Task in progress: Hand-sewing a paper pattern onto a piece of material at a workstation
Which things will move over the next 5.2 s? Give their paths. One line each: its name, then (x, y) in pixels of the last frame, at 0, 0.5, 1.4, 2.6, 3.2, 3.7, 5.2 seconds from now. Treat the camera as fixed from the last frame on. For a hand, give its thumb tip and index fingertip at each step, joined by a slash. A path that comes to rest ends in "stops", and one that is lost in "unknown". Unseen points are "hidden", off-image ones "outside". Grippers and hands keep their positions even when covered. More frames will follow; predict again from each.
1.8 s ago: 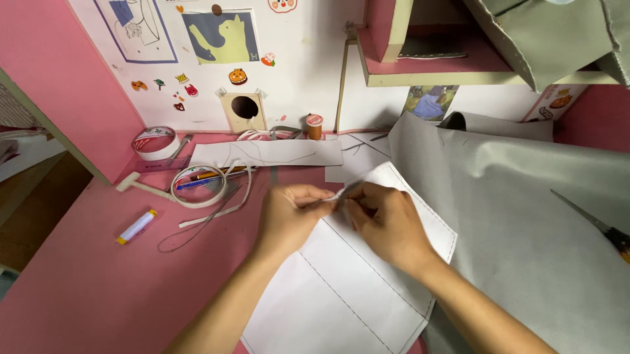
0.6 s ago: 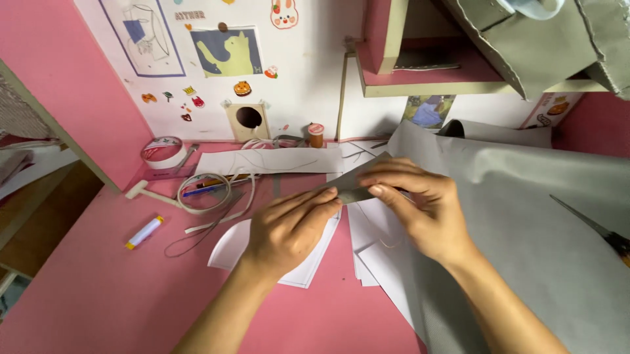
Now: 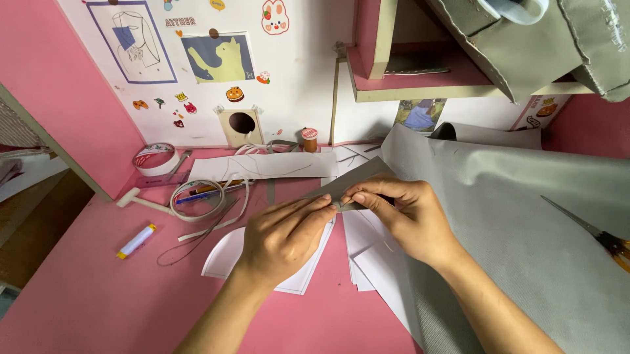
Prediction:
white paper pattern stitched to gray material: (320, 234) (317, 236) (317, 235) (300, 247) (319, 281) (321, 277) (338, 282)
sewing needle with thread: (342, 202) (341, 203) (346, 211) (319, 165) (324, 208) (390, 168) (341, 207)
left hand: (324, 206)/(333, 212) (321, 204)/(331, 208) (328, 210)/(339, 210) (312, 158)/(314, 153) (323, 212)/(324, 205) (311, 207)/(315, 205) (329, 209)/(328, 205)
right hand: (352, 198)/(343, 195) (353, 199)/(344, 198) (353, 199)/(348, 203) (478, 136)/(429, 136) (332, 217)/(330, 211) (388, 166)/(388, 164) (349, 216)/(347, 222)

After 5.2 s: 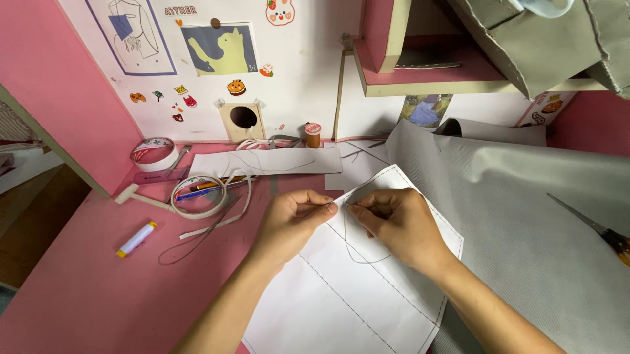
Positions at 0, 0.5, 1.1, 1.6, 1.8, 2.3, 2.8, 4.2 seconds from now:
white paper pattern stitched to gray material: (345, 280) (346, 279) (344, 272) (344, 276) (331, 268) (331, 299) (337, 302) (296, 202)
sewing needle with thread: (348, 205) (346, 204) (342, 197) (344, 197) (331, 200) (346, 233) (346, 223) (449, 123)
left hand: (334, 206)/(333, 202) (335, 212)/(336, 207) (326, 204)/(332, 200) (327, 206)/(339, 205) (320, 199)/(328, 196) (335, 234)/(341, 229) (337, 226)/(343, 222) (294, 136)/(302, 129)
right hand: (355, 214)/(353, 219) (356, 211)/(352, 216) (356, 206)/(349, 214) (385, 169)/(382, 174) (401, 155)/(385, 158) (349, 219)/(345, 225) (354, 205)/(348, 212) (446, 133)/(449, 122)

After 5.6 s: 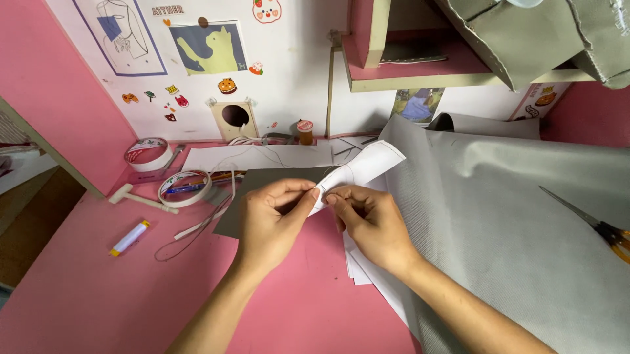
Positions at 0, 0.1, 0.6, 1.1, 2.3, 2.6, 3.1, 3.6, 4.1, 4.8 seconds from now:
white paper pattern stitched to gray material: (300, 178) (302, 178) (302, 179) (304, 187) (301, 202) (300, 201) (291, 196) (289, 231) (318, 287) (324, 271)
sewing needle with thread: (326, 196) (325, 196) (325, 197) (334, 200) (346, 204) (345, 210) (343, 211) (337, 141) (332, 206) (417, 148)
left hand: (313, 194)/(318, 188) (313, 194)/(318, 188) (316, 198)/(322, 189) (319, 205)/(326, 203) (335, 222)/(341, 225) (335, 221)/(341, 223) (333, 216)/(333, 214) (315, 134)/(314, 139) (315, 208)/(316, 220) (312, 213)/(311, 215)
right hand: (331, 195)/(323, 206) (332, 196)/(324, 207) (334, 200)/(326, 206) (340, 200)/(338, 206) (345, 203)/(342, 201) (343, 204)/(341, 204) (342, 196)/(341, 207) (473, 116)/(445, 128) (342, 212)/(337, 203) (417, 147)/(414, 155)

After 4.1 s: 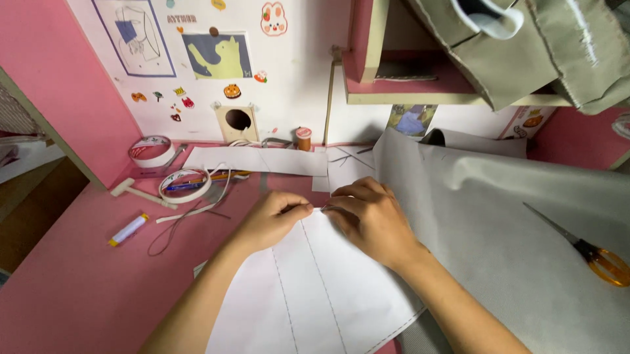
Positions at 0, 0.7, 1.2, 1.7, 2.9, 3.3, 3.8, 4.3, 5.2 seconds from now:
white paper pattern stitched to gray material: (305, 285) (312, 270) (299, 268) (307, 267) (306, 269) (306, 265) (267, 202) (284, 183) (294, 203)
sewing needle with thread: (323, 208) (403, 158) (430, 142) (326, 196) (318, 201) (317, 197) (242, 141) (323, 198) (478, 135)
left hand: (308, 210)/(308, 221) (304, 214)/(304, 217) (296, 200)/(291, 204) (302, 201)/(306, 195) (303, 208)/(308, 205) (297, 207)/(305, 204) (243, 153)/(249, 155) (316, 204)/(318, 208) (310, 220)/(319, 226)
right hand: (332, 214)/(328, 206) (403, 158)/(400, 164) (431, 141)/(428, 151) (329, 198)/(329, 201) (325, 206)/(324, 211) (325, 202)/(323, 207) (384, 157)/(381, 149) (325, 199)/(324, 206) (480, 141)/(478, 148)

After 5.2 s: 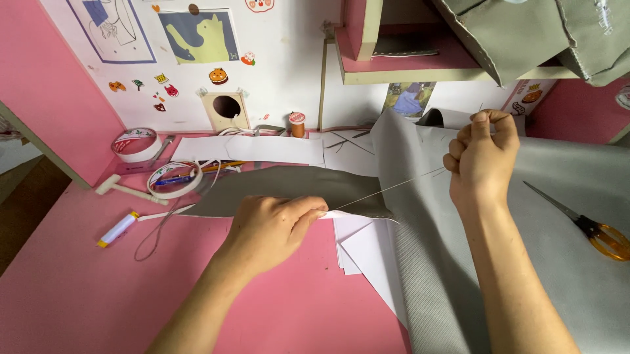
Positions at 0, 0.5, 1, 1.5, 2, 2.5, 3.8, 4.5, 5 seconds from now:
sewing needle with thread: (480, 109) (323, 175) (312, 188) (314, 190) (329, 201) (343, 160) (339, 202) (335, 204) (335, 207)
left hand: (309, 207)/(318, 213) (302, 193)/(309, 185) (298, 190)/(302, 181) (300, 192)/(307, 186) (309, 206)/(316, 205) (316, 206)/(321, 215) (321, 208)/(322, 220) (321, 209)/(324, 220) (320, 209)/(332, 208)
right hand: (482, 116)/(480, 123) (336, 187)/(326, 188) (323, 197)/(310, 194) (330, 197)/(318, 195) (337, 210)/(331, 213) (357, 168)/(347, 155) (335, 191)/(329, 195) (334, 197)/(326, 200) (333, 199)/(327, 199)

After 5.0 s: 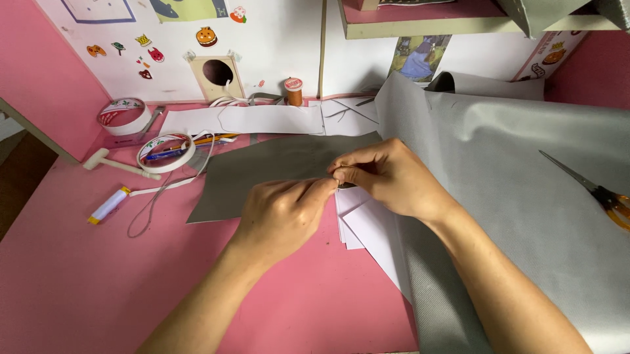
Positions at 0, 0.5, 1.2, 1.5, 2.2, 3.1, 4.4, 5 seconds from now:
white paper pattern stitched to gray material: (281, 169) (281, 168) (307, 214) (303, 246) (319, 242) (317, 232) (325, 234) (324, 231)
sewing needle with thread: (338, 181) (332, 180) (307, 118) (318, 162) (399, 112) (328, 146) (320, 158) (322, 153)
left hand: (322, 183)/(334, 182) (320, 189)/(326, 187) (294, 110)/(299, 107) (285, 171)/(300, 144) (301, 181)/(291, 146) (296, 154)/(297, 153) (308, 165)/(311, 159) (309, 167)/(315, 164)
right hand: (335, 172)/(329, 172) (331, 180)/(333, 186) (387, 125)/(384, 110) (336, 171)/(326, 160) (401, 111)/(397, 111) (337, 159)/(332, 156) (333, 164)/(326, 166) (327, 157)/(319, 170)

